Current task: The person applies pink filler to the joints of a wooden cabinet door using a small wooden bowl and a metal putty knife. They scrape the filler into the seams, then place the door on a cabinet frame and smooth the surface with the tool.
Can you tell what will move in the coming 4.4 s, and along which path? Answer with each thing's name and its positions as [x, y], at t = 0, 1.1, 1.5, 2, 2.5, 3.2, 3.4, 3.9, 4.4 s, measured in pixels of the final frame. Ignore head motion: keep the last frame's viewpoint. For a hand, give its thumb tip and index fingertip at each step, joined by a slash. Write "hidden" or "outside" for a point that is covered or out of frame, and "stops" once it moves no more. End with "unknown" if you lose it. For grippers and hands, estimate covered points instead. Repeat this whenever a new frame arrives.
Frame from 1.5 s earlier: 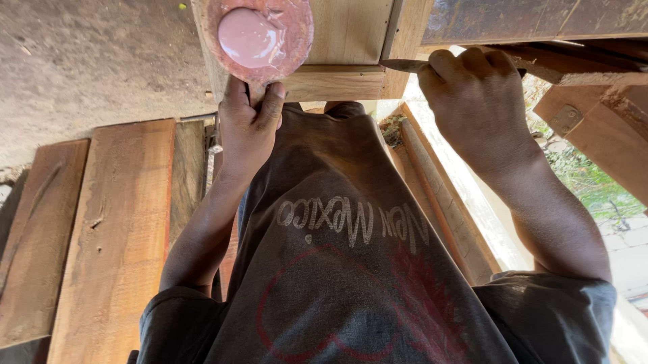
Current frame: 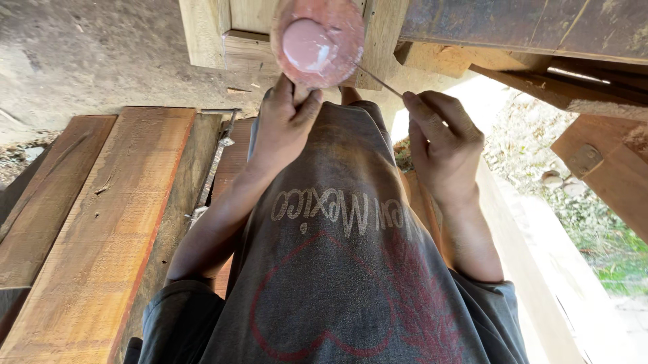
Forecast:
small wooden bowl with handle, holding pink filler: [319, 40] [365, 64] [275, 66] [241, 77] [246, 71] [214, 76] [217, 77] [219, 77] [223, 75]
metal putty knife: [393, 91] [404, 124] [405, 89] [384, 78] [386, 76] [394, 75] [396, 76] [389, 74] [384, 71]
left hand: [319, 92]/[312, 82] [366, 118]/[351, 96] [297, 111]/[291, 100] [270, 120]/[258, 106] [270, 119]/[258, 102] [248, 117]/[232, 101] [251, 117]/[236, 100] [252, 118]/[238, 107] [255, 118]/[242, 107]
right hand: [413, 111]/[409, 98] [417, 135]/[414, 123] [419, 101]/[415, 93] [395, 96]/[391, 84] [400, 99]/[395, 88] [409, 93]/[401, 84] [413, 90]/[405, 82] [401, 96]/[394, 83] [401, 95]/[393, 80]

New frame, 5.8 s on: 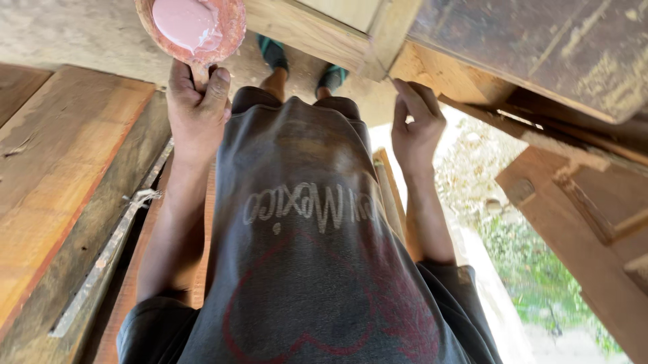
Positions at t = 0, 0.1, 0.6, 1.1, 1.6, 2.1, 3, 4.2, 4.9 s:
small wooden bowl with handle, holding pink filler: [191, 18] [160, 16] outside outside outside outside outside outside outside
metal putty knife: [392, 81] [380, 73] [281, 16] outside [249, 3] outside [253, 21] outside [273, 10]
left hand: [223, 71]/[212, 54] [201, 70]/[187, 53] outside outside outside outside outside outside outside
right hand: [402, 98]/[398, 82] [395, 92]/[390, 79] [297, 28]/[293, 16] outside [263, 29]/[260, 23] [204, 13]/outside [262, 45]/[263, 27] [277, 19]/[271, 13] [283, 15]/[282, 19]

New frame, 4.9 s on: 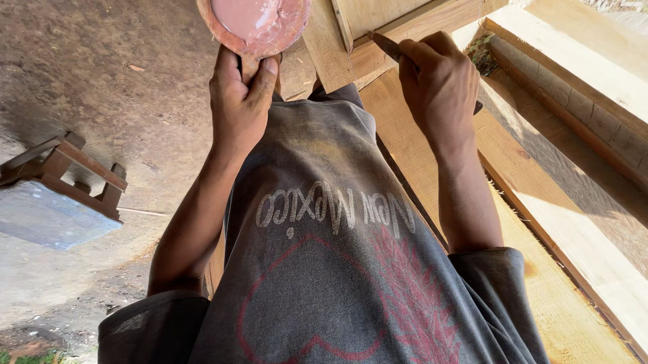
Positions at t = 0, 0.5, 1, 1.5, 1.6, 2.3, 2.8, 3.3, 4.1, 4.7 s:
small wooden bowl with handle, holding pink filler: [253, 13] [233, 21] [235, 22] [262, 32] [258, 32] [230, 23] [259, 21] [276, 5] outside outside
metal putty knife: [393, 50] [381, 67] [371, 65] [316, 82] [317, 84] [340, 109] [337, 92] [344, 92] [379, 54] [365, 56]
left hand: [273, 59]/[258, 35] [255, 68]/[242, 50] [256, 75]/[248, 57] [274, 89]/[273, 93] [274, 87]/[273, 92] [259, 89]/[258, 76] [275, 84]/[263, 61] [289, 70]/[274, 40] [268, 2]/outside outside
right hand: [405, 47]/[403, 49] [394, 68]/[389, 63] [382, 70]/[377, 66] [322, 101]/[316, 92] [323, 106]/[312, 95] [352, 117]/[356, 111] [348, 107]/[351, 94] [354, 107]/[360, 90] [393, 77]/[389, 62] [370, 81]/[370, 71]

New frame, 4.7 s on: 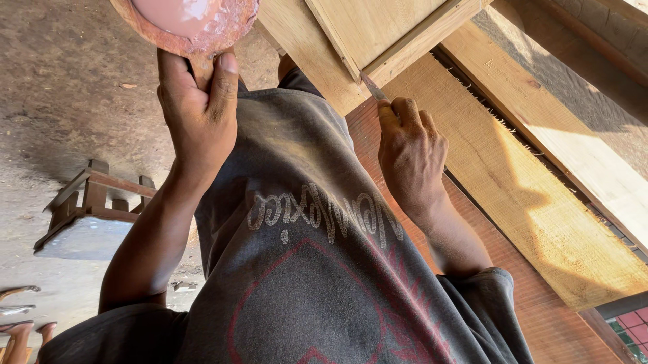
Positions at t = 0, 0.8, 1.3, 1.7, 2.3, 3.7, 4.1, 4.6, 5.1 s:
small wooden bowl with handle, holding pink filler: [188, 13] [180, 14] [281, 28] [259, 31] [249, 54] [245, 56] [250, 60] [247, 58] [249, 54]
metal putty knife: [378, 94] [391, 89] [392, 96] [412, 89] [386, 67] [383, 95] [388, 99] [381, 97] [377, 107]
left hand: [227, 59]/[201, 35] [218, 53]/[193, 30] [289, 86]/[281, 68] [278, 81]/[265, 58] [267, 97]/[249, 69] [263, 102]/[250, 76] stops
right hand: [387, 118]/[385, 106] [411, 91]/[405, 93] [406, 106]/[410, 95] [433, 92]/[426, 94] [417, 54]/[423, 78] [402, 108]/[394, 106] [400, 110]/[396, 108] [395, 111]/[389, 112] [386, 120]/[382, 117]

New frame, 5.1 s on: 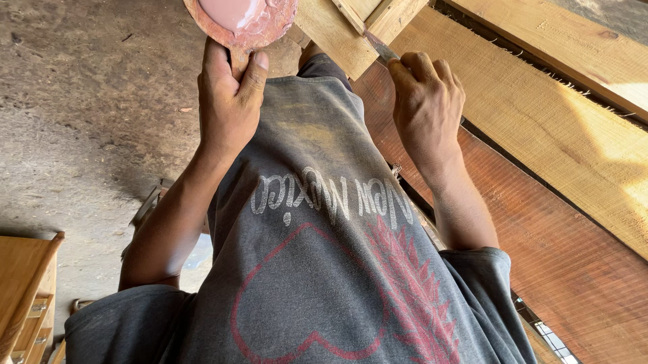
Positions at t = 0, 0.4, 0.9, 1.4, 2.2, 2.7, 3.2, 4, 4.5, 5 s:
small wooden bowl with handle, holding pink filler: [241, 10] [243, 10] [234, 18] [228, 12] [236, 19] [256, 41] [263, 90] [295, 48] [251, 42] [296, 75]
metal putty knife: [387, 54] [392, 51] [389, 36] [400, 42] [394, 53] [382, 55] [401, 58] [389, 117] [315, 145] [321, 177]
left hand: [262, 56]/[250, 37] [264, 56]/[253, 37] [258, 64]/[247, 44] [255, 59]/[243, 40] [261, 69]/[249, 51] [284, 89]/[273, 74] [294, 125]/[282, 123] [299, 117]/[290, 105] [239, 121]/[242, 88] [273, 150]/[273, 141]
right hand: [399, 67]/[394, 65] [408, 63]/[399, 63] [414, 47]/[409, 57] [413, 45]/[407, 44] [409, 56]/[401, 50] [393, 66]/[390, 59] [413, 70]/[409, 62] [400, 132]/[405, 122] [326, 166]/[331, 152] [332, 187]/[340, 184]

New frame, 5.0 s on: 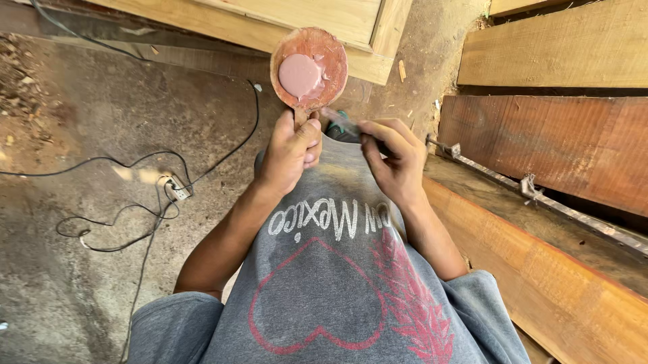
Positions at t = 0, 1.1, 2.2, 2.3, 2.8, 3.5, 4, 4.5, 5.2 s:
small wooden bowl with handle, holding pink filler: [309, 69] [307, 34] [284, 14] [284, 13] [287, 9] [297, 16] [303, 15] [307, 19] [301, 13]
metal putty knife: [350, 126] [401, 109] [343, 69] [340, 66] [343, 70] [346, 72] [346, 73] [359, 71] [363, 72]
left hand: [315, 123]/[317, 121] [308, 87]/[298, 85] [269, 57]/[265, 52] [270, 56]/[265, 50] [273, 53]/[269, 46] [283, 60]/[278, 52] [291, 59]/[285, 50] [294, 62]/[290, 52] [291, 55]/[283, 50]
right hand: [366, 136]/[364, 124] [393, 126]/[401, 116] [329, 78]/[343, 70] [325, 74]/[340, 66] [326, 82]/[342, 72] [329, 82]/[344, 72] [331, 85]/[343, 74] [342, 92]/[357, 79] [348, 98]/[361, 82]

